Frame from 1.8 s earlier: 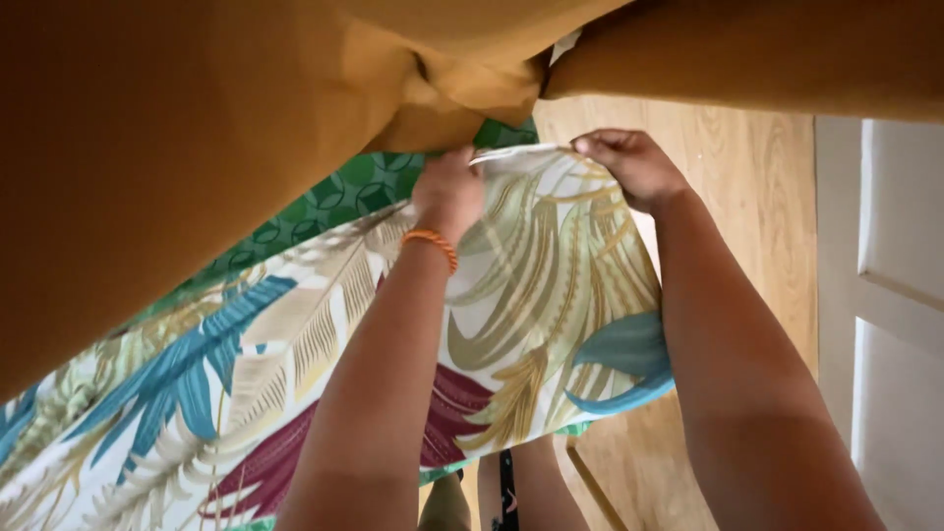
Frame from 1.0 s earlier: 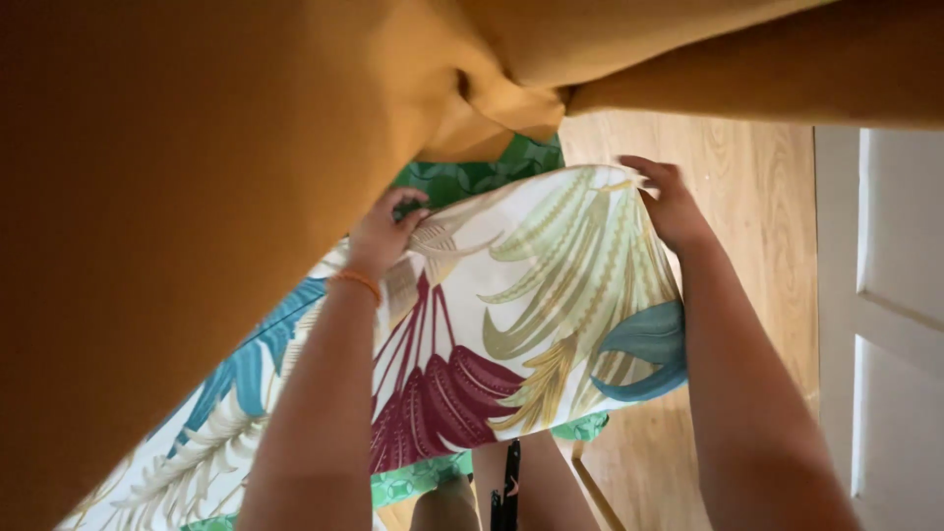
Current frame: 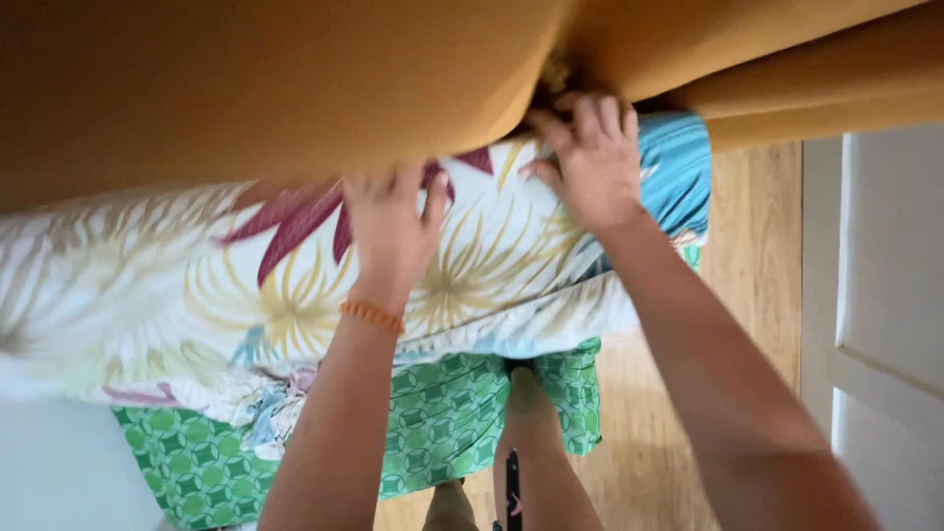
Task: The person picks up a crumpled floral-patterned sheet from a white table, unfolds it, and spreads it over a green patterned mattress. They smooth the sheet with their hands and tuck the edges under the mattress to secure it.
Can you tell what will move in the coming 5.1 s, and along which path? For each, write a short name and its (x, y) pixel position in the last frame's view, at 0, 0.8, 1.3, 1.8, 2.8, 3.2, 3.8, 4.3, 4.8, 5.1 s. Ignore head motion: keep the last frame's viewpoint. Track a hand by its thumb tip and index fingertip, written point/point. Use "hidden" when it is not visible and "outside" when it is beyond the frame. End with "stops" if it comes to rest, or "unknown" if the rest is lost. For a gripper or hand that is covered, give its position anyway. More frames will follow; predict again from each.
floral-patterned sheet: (339, 273) (279, 219) (224, 197) (243, 200) (258, 206) (400, 220) (415, 227) (393, 206) (393, 207) (400, 237)
green patterned mattress: (369, 324) (312, 294) (260, 270) (262, 271) (290, 292) (400, 297) (406, 292) (404, 310) stops
left hand: (444, 184)/(431, 155) (311, 248)/(251, 202) (291, 253)/(227, 181) (282, 210)/(221, 133) (424, 232)/(390, 155) (454, 224)/(404, 121) (438, 173)/(417, 112) (440, 180)/(419, 115) (415, 186)/(397, 123) (405, 207)/(374, 148)
right hand: (523, 170)/(535, 113) (455, 212)/(430, 127) (458, 267)/(435, 231) (509, 365)/(501, 348) (583, 203)/(647, 151) (658, 254)/(686, 221) (663, 184)/(678, 157) (657, 133)/(652, 124) (597, 226)/(617, 208) (609, 266)/(601, 251)

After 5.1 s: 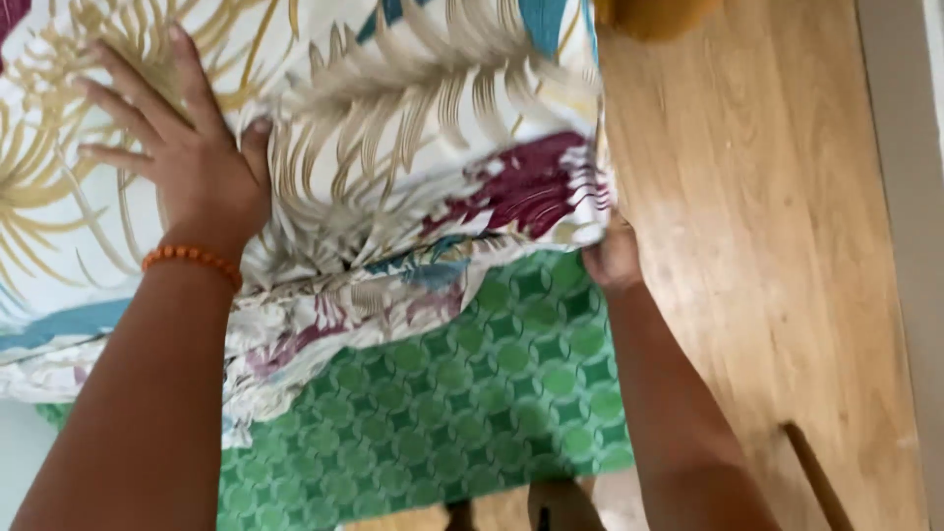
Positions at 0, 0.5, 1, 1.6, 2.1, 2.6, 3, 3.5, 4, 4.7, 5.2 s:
floral-patterned sheet: (288, 184) (307, 206) (256, 222) (345, 257) (395, 223) (363, 211) (325, 197) (303, 172) (298, 110) (286, 88) (199, 33)
left hand: (264, 136)/(169, 47) (265, 70)/(210, 39) (362, 293)/(344, 245) (281, 523)/(263, 497) (351, 439)/(346, 417) (385, 395)/(387, 381) (443, 281)/(439, 252) (518, 309)/(521, 268) (512, 162)/(466, 85) (528, 13)/outside outside
right hand: (609, 200)/(596, 185) (638, 282)/(615, 272) (542, 240)/(547, 203) (651, 240)/(680, 194) (621, 374)/(617, 360) (652, 361)/(649, 334) (653, 348)/(656, 311) (655, 322)/(671, 292) (633, 337)/(658, 310) (627, 325)/(634, 324) (597, 327)/(606, 320)

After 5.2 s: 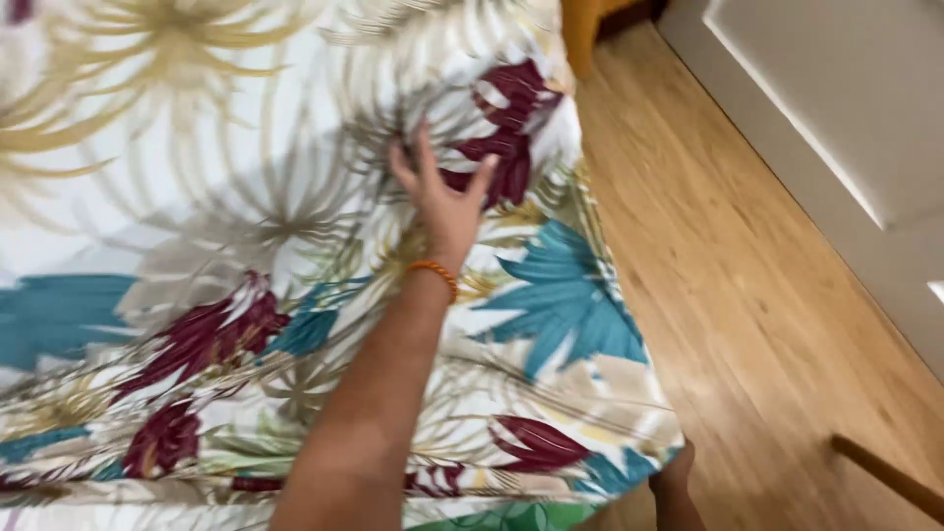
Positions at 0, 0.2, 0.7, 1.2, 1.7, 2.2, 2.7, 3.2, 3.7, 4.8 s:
floral-patterned sheet: (251, 288) (274, 294) (268, 294) (284, 275) (253, 265) (283, 269) (299, 252) (298, 244) (298, 251) (265, 290)
left hand: (494, 161)/(422, 119) (514, 176)/(458, 133) (522, 171)/(469, 119) (499, 105)/(463, 83) (436, 32)/(438, 86) (463, 122)/(466, 151) (464, 120)/(474, 143) (471, 95)/(478, 123) (458, 84)/(464, 118) (267, 242)/(224, 214)
right hand: (653, 438)/(657, 427) (648, 440)/(650, 427) (668, 503)/(667, 488) (681, 474)/(677, 461) (684, 427)/(676, 414) unknown

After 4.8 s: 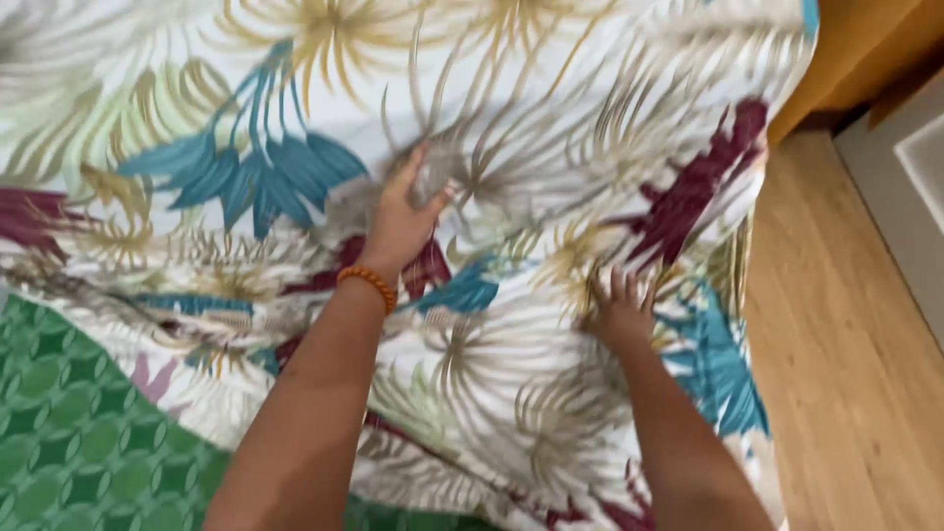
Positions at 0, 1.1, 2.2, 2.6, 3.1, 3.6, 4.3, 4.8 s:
floral-patterned sheet: (391, 221) (448, 126) stops
left hand: (453, 197)/(426, 154) outside unknown
right hand: (576, 331)/(593, 280) outside unknown

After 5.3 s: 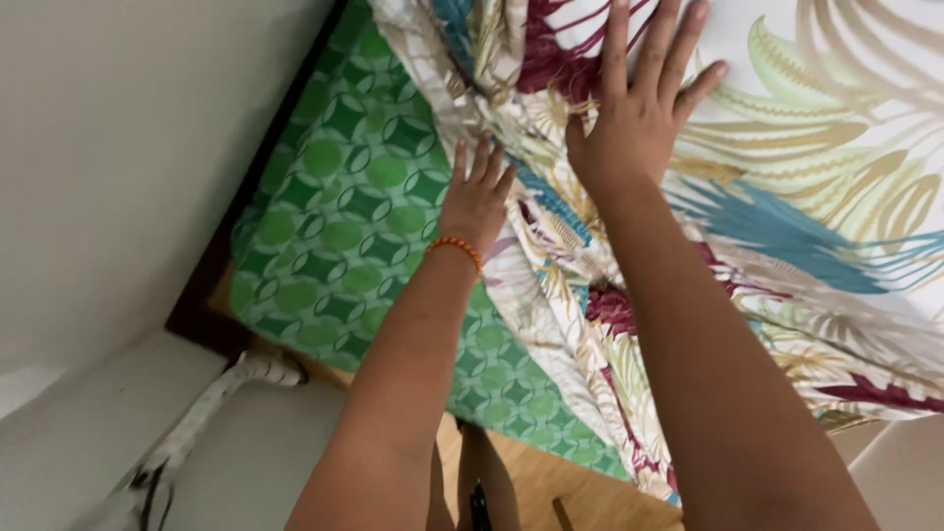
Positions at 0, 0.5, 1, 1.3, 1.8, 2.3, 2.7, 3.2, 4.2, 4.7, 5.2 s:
floral-patterned sheet: (723, 236) (650, 250) (633, 256) (634, 253) (569, 269) (556, 269) (589, 270) (602, 287) (591, 334) (578, 346) (574, 322)
left hand: (499, 206)/(507, 162) (301, 287)/(275, 257) (288, 276)/(269, 259) (288, 284)/(269, 265) (242, 272)/(253, 264) (240, 286)/(266, 274) (286, 329)/(296, 323) (390, 387)/(393, 364) (507, 445)/(523, 437) (534, 447)/(557, 428) (569, 422)/(570, 409)
right hand: (575, 119)/outside (613, 127)/outside (656, 142)/(767, 42) (421, 229)/(447, 169) (269, 310)/(243, 275) (235, 296)/(240, 259) (359, 385)/(336, 359) (504, 416)/(501, 388) (597, 456)/(595, 438) (639, 496)/(640, 491) (664, 442)/(679, 428)

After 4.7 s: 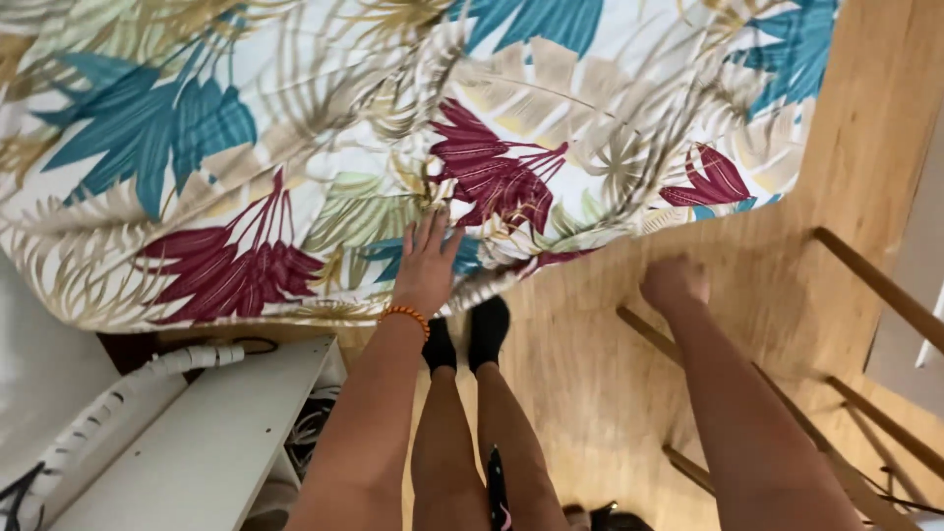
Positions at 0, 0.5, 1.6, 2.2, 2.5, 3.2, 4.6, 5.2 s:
floral-patterned sheet: (398, 118) (385, 99) (320, 74) (282, 63) (302, 41) outside stops
left hand: (439, 262)/(459, 232) (487, 223)/(484, 209) (577, 225)/(589, 216) (590, 218)/(602, 207) (627, 229)/(668, 191) (676, 288)/(750, 212) unknown
right hand: (651, 276)/(657, 271) (651, 196)/(664, 169) (664, 244)/(668, 221) (664, 216)/(671, 224) (677, 213)/(677, 213) (675, 291)/(758, 261) outside unknown

